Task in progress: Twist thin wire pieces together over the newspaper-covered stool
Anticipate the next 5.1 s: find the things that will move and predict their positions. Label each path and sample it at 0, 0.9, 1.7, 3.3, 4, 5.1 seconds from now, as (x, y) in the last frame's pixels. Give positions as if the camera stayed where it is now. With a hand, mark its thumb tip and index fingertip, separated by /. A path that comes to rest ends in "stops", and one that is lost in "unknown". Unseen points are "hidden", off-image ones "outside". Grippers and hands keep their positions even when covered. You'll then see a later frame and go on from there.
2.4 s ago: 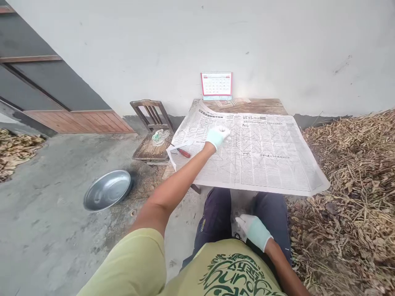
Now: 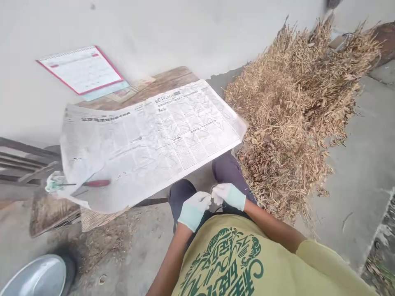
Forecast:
thin wire piece: (212, 192) (201, 185) (203, 186) hidden hidden (199, 210)
left hand: (209, 197)/(210, 198) (199, 188)/(199, 190) (201, 192)/(205, 189) (207, 212)/(211, 197) (175, 206)/(181, 192) (181, 208)/(188, 205)
right hand: (210, 188)/(212, 197) (201, 187)/(207, 198) (200, 175)/(203, 187) (202, 197)/(203, 197) (190, 203)/(200, 205) (208, 193)/(206, 197)

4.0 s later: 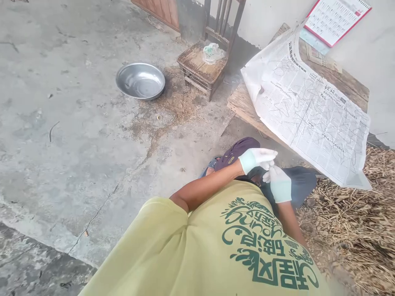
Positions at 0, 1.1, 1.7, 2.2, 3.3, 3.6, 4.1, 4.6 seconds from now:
thin wire piece: hidden (276, 177) (284, 180) (293, 183) (277, 171) (277, 169) (273, 168) (272, 167)
left hand: (279, 158)/(278, 155) (276, 163)/(270, 164) (292, 162)/(283, 164) (295, 175)/(288, 178) (276, 176)/(274, 166) (277, 173)/(274, 162) (271, 174)/(274, 169) (266, 170)/(266, 169)
right hand: (270, 165)/(265, 173) (296, 179)/(284, 178) (300, 185)/(291, 195) (304, 182)/(295, 193) (284, 173)/(280, 165) (282, 173)/(281, 164) (276, 175)/(273, 167) (270, 174)/(268, 168)

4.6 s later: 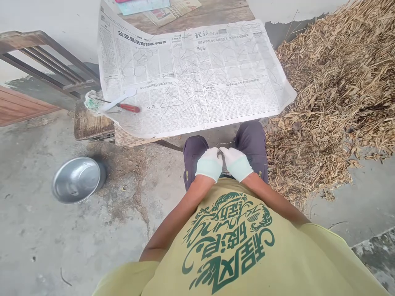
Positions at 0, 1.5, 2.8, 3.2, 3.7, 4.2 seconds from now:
left hand: (218, 155)/(220, 153) (220, 155)/(220, 163) (213, 150)/(217, 160) (215, 154)/(220, 164) (212, 150)/(221, 155) (217, 155)/(221, 156)
right hand: (223, 156)/(220, 150) (221, 148)/(211, 151) (221, 154)/(225, 164) (222, 151)/(227, 162) (224, 151)/(229, 159) (225, 153)/(230, 161)

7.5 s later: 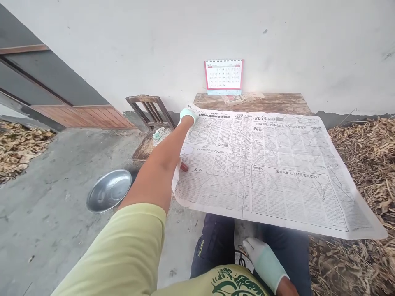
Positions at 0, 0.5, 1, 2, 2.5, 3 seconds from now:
right hand: (249, 248)/(246, 253) (247, 245)/(246, 248) (247, 236)/(250, 247) (257, 249)/(256, 258) (260, 250)/(263, 257) (343, 289)/(331, 284)

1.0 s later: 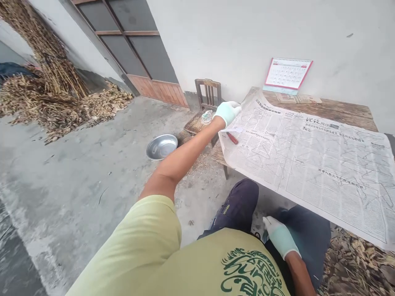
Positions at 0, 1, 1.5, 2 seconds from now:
left hand: (238, 109)/(241, 110) (261, 213)/(261, 216) (292, 207)/(286, 206) (339, 202)/(334, 194)
right hand: (265, 217)/(265, 227) (276, 226)/(272, 233) (278, 229)/(278, 236) outside

